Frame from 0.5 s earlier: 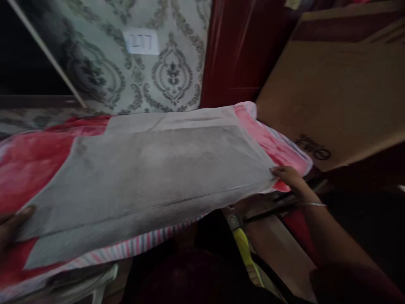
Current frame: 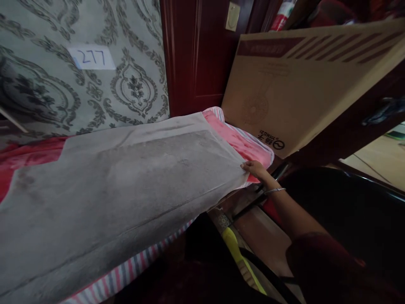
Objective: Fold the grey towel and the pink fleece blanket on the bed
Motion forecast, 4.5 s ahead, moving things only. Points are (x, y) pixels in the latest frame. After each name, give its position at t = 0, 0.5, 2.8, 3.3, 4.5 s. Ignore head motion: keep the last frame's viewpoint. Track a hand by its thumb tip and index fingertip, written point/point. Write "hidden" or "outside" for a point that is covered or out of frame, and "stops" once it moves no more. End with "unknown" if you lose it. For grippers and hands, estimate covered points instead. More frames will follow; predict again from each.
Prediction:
grey towel: (130, 187) (141, 188) stops
right hand: (239, 166)/(244, 172) (208, 153)/(208, 144) (192, 159)/(191, 147) (201, 167)/(200, 160) (200, 141)/(202, 137)

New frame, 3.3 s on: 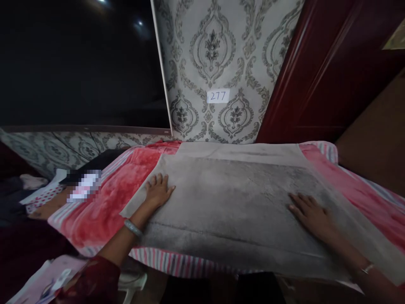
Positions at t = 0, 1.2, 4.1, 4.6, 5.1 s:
left hand: (173, 186)/(167, 176) (190, 160)/(187, 154) unknown
right hand: (290, 204)/(287, 195) (294, 172)/(297, 168) (334, 245)/(321, 228) (351, 253)/(325, 235) (350, 253)/(333, 239)

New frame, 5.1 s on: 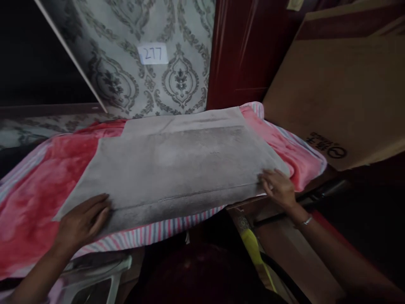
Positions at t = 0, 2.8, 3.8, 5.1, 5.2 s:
grey towel: (180, 165) (207, 159) (198, 159) (207, 159) (206, 159)
left hand: (110, 207)/(114, 200) (189, 182)/(193, 180) (182, 185)/(191, 181) (172, 176)/(178, 171) (153, 171)/(153, 167)
right hand: (262, 178)/(255, 173) (266, 169)/(264, 163) (183, 141)/(185, 143) (197, 142)/(202, 144) (199, 145)/(203, 147)

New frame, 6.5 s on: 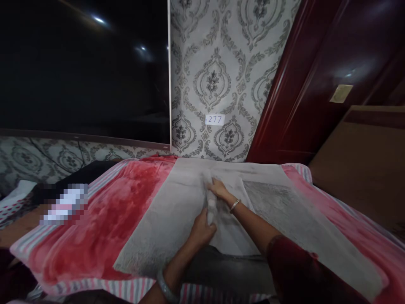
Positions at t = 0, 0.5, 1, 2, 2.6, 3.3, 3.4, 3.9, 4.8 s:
grey towel: (248, 215) (210, 215) (209, 217) (208, 216) (205, 216) (208, 218) stops
left hand: (214, 225)/(216, 212) (162, 219)/(164, 205) (195, 230)/(192, 226) (206, 241)/(213, 242) (207, 242)/(212, 222) (211, 247)/(212, 225) (211, 246)/(212, 225) (215, 242)/(212, 222) (215, 243)/(212, 223)
right hand: (210, 187)/(208, 181) (180, 172)/(179, 167) (214, 189)/(211, 190) (201, 181)/(203, 181) (207, 179)/(204, 179) (195, 186)/(197, 179) (198, 190)/(199, 182) (279, 215)/(279, 216) (273, 218)/(277, 220)

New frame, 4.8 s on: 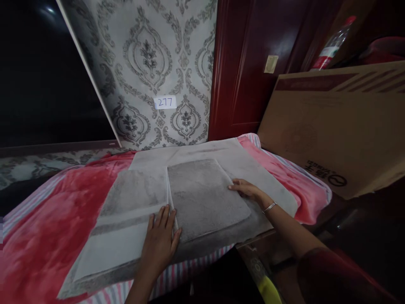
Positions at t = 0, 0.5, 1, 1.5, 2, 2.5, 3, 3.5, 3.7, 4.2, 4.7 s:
grey towel: (168, 206) (158, 209) (147, 216) (148, 212) (148, 210) (146, 212) (146, 211) (143, 220) stops
left hand: (178, 228)/(175, 211) (165, 225)/(168, 208) unknown
right hand: (226, 188)/(230, 188) (188, 168)/(183, 165) (136, 208)/(131, 205) (198, 185)/(196, 183) (199, 186)/(197, 184) (200, 188)/(198, 185) (199, 187)/(197, 184) (157, 213)/(152, 199) (149, 233)/(143, 215) (132, 209)/(122, 202) (130, 184)/(127, 179)

